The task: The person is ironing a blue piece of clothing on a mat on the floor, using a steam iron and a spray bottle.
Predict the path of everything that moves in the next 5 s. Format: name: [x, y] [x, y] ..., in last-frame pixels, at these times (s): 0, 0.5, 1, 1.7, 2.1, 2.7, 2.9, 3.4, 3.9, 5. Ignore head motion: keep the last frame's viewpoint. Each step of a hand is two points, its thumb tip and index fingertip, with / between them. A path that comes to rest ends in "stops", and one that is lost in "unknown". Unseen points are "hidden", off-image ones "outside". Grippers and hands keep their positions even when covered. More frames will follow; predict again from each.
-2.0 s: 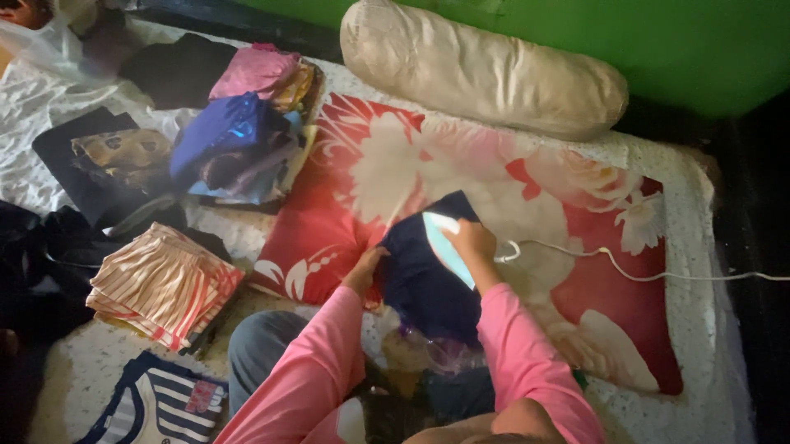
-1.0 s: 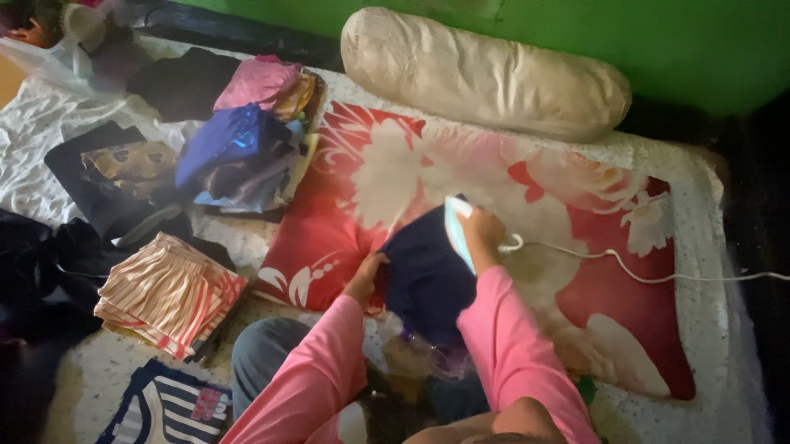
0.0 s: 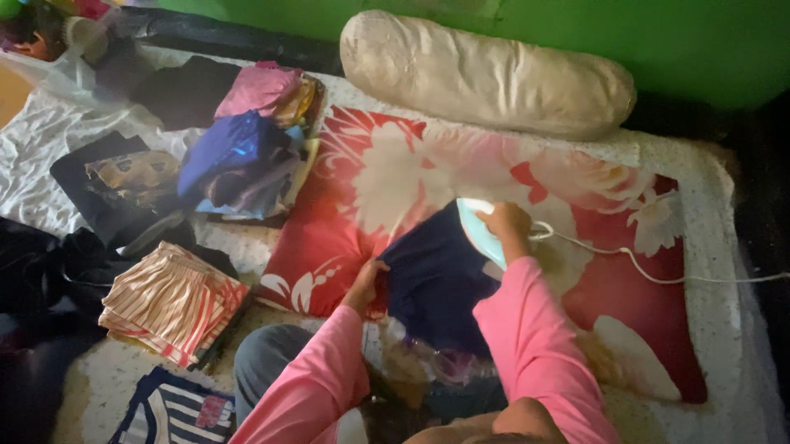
light blue and white steam iron: [486, 231] [481, 229] [472, 240] [468, 248] [492, 231] [488, 264] [446, 281] [446, 241] [420, 267] [539, 265]
navy blue shorts with white numbers: [439, 277] [438, 276] [444, 283] [444, 284] [441, 276] [442, 274] [439, 268] [430, 267] [446, 262] [447, 270]
left hand: [388, 266]/[392, 260] [388, 263]/[393, 255] [385, 258]/[385, 262] [385, 257]/[384, 262] [382, 256]/[382, 259] [386, 255]/[386, 257] [386, 255]/[387, 258] [384, 254]/[382, 259] [385, 255]/[382, 257] [392, 266]/[381, 248]
right hand: [477, 213]/[495, 217] [470, 213]/[489, 216] [459, 227]/[472, 222] [453, 241]/[468, 232] [486, 212]/[505, 215] [481, 246]/[497, 244] [433, 268]/[449, 261] [435, 223]/[454, 225] [409, 255]/[427, 252] [536, 250]/[556, 248]

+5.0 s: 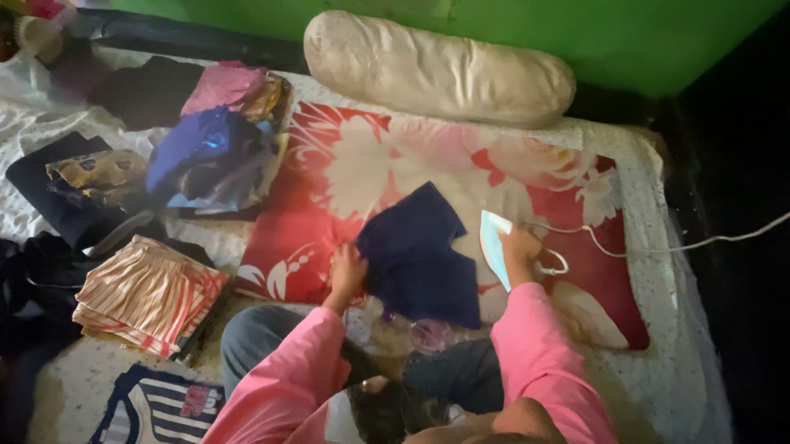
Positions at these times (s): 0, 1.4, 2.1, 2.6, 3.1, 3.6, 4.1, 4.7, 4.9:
light blue and white steam iron: [501, 248] [532, 255] [532, 255] [530, 252] [505, 248] [416, 257] [413, 251] [434, 228] [436, 235]
navy blue shorts with white numbers: [417, 259] [428, 235] [427, 229] [427, 228] [428, 228] [432, 227] [432, 227] [419, 229] [423, 229]
left hand: [364, 259]/[352, 242] [383, 251]/[376, 241] [396, 259]/[390, 241] [392, 257]/[387, 239] [388, 251]/[382, 241] [391, 255]/[380, 244] stops
right hand: [497, 234]/[516, 230] [474, 201]/[467, 199] [434, 221]/[438, 199] [517, 227]/[527, 214] [510, 240]/[519, 234] [405, 245]/[422, 241] [400, 235]/[416, 232] [425, 211]/[440, 213] [427, 218]/[442, 219]

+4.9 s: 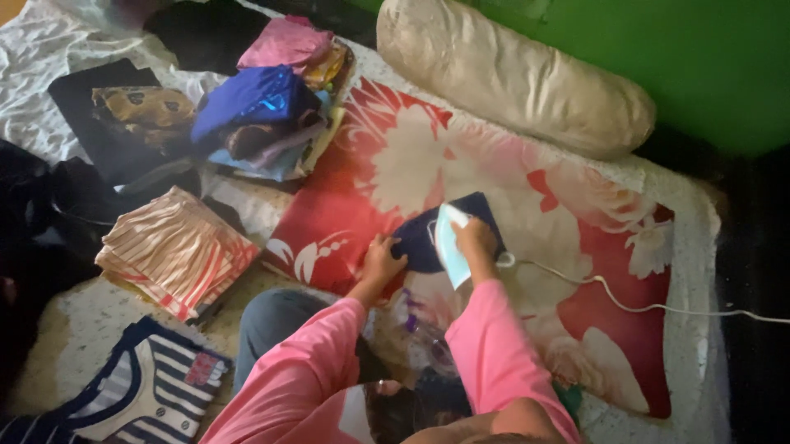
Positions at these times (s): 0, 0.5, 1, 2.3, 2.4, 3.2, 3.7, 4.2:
light blue and white steam iron: [457, 245] [466, 249] [492, 244] [501, 272] [499, 268] [506, 257] [538, 291] [547, 302]
left hand: [406, 257]/[398, 239] [405, 259]/[397, 240] [404, 260]/[396, 241] [406, 258]/[397, 241] [406, 258]/[397, 240] [404, 255]/[397, 235] [404, 266]/[415, 246] [405, 266]/[409, 248]
right hand: [451, 225]/[465, 230] [459, 234]/[477, 234] [487, 224]/[503, 230] [497, 251]/[513, 257] [496, 248]/[510, 256] [505, 236]/[519, 244] [544, 270]/[562, 271] [493, 264]/[490, 249]

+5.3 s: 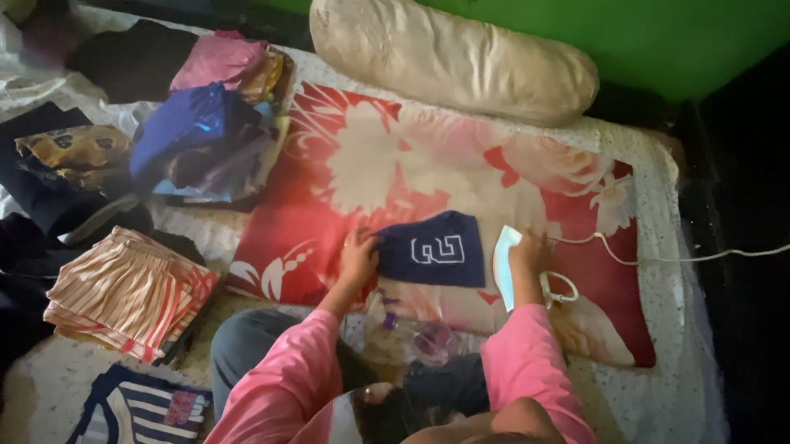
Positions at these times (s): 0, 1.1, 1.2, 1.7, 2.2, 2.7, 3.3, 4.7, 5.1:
light blue and white steam iron: [513, 268] [456, 253] [470, 255] [420, 249] [478, 253] [472, 280] [459, 286] [476, 258] [421, 249]
right hand: [519, 244]/[526, 232] [445, 239]/[464, 237] [459, 235]/[479, 237] [407, 243]/[424, 238] [466, 232]/[487, 235] [457, 276]/[472, 267] [444, 286]/[457, 272] [467, 231]/[485, 242] [405, 233]/[422, 233]

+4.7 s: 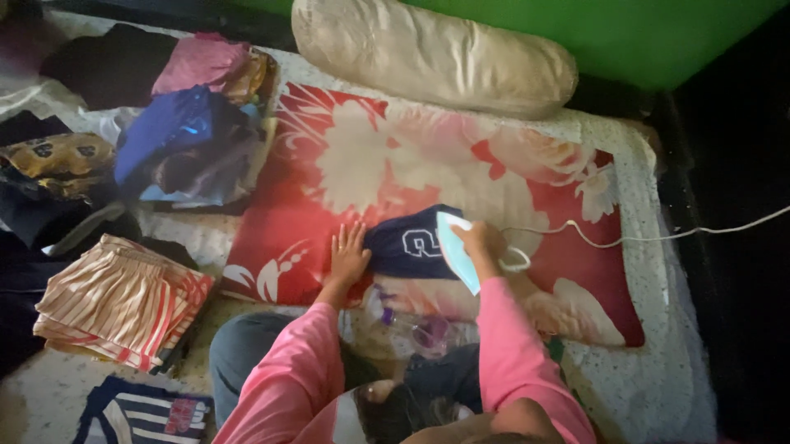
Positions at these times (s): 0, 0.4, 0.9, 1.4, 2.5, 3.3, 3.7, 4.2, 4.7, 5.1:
light blue and white steam iron: [462, 250] [408, 245] [489, 245] [446, 253] [430, 264] [424, 255] [467, 254] [479, 253] [480, 251] [473, 240]
navy blue shorts with white numbers: [417, 245] [424, 240] [419, 241] [414, 237] [408, 242] [404, 244] [433, 248] [451, 240] [450, 233] [444, 239]
left hand: [368, 251]/[362, 223] [368, 251]/[360, 222] [369, 250]/[359, 228] [377, 244]/[360, 223] [367, 241]/[362, 238] [363, 229]/[354, 223] [389, 225]/[366, 204] [443, 223]/[422, 197] [436, 252]/[425, 224] [418, 274]/[414, 268]
right hand: [452, 225]/[470, 235] [391, 229]/[408, 229] [482, 220]/[501, 230] [441, 231]/[457, 239] [421, 246]/[438, 250] [412, 236]/[428, 236] [463, 232]/[477, 236] [474, 229]/[490, 235] [475, 228]/[489, 235] [469, 223]/[487, 230]

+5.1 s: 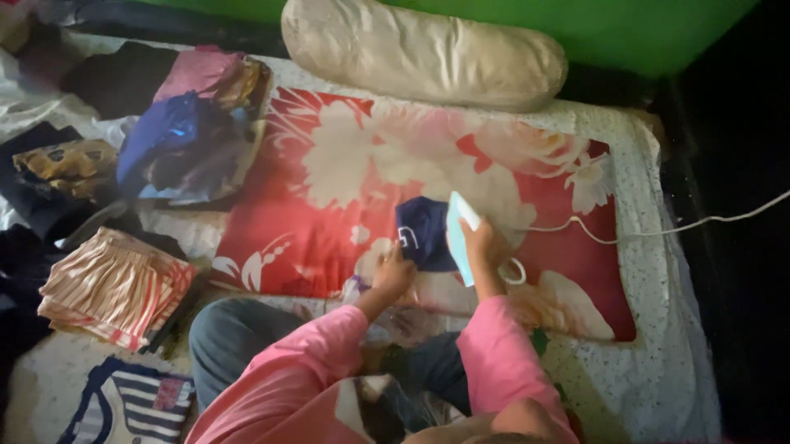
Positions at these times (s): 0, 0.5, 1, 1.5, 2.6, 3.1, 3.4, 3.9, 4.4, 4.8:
light blue and white steam iron: [467, 237] [433, 250] [409, 249] [417, 244] [415, 233] [421, 248] [420, 235] [421, 248] stops
left hand: [414, 272]/[411, 267] [377, 253]/[375, 253] [374, 250]/[374, 249] [378, 251]/[378, 249] [393, 267]/[386, 236] [395, 268]/[385, 233] [392, 265]/[387, 233] [423, 235]/[423, 219] [449, 247]/[453, 238] [452, 241]/[452, 223]
right hand: [462, 220]/[481, 226] [423, 234]/[445, 237] [397, 228]/[417, 230] [407, 224]/[424, 227] [404, 209]/[421, 215] [411, 227]/[427, 233] [409, 214]/[426, 218] [420, 231]/[432, 236] [414, 222]/[427, 220] [411, 220]/[424, 218]

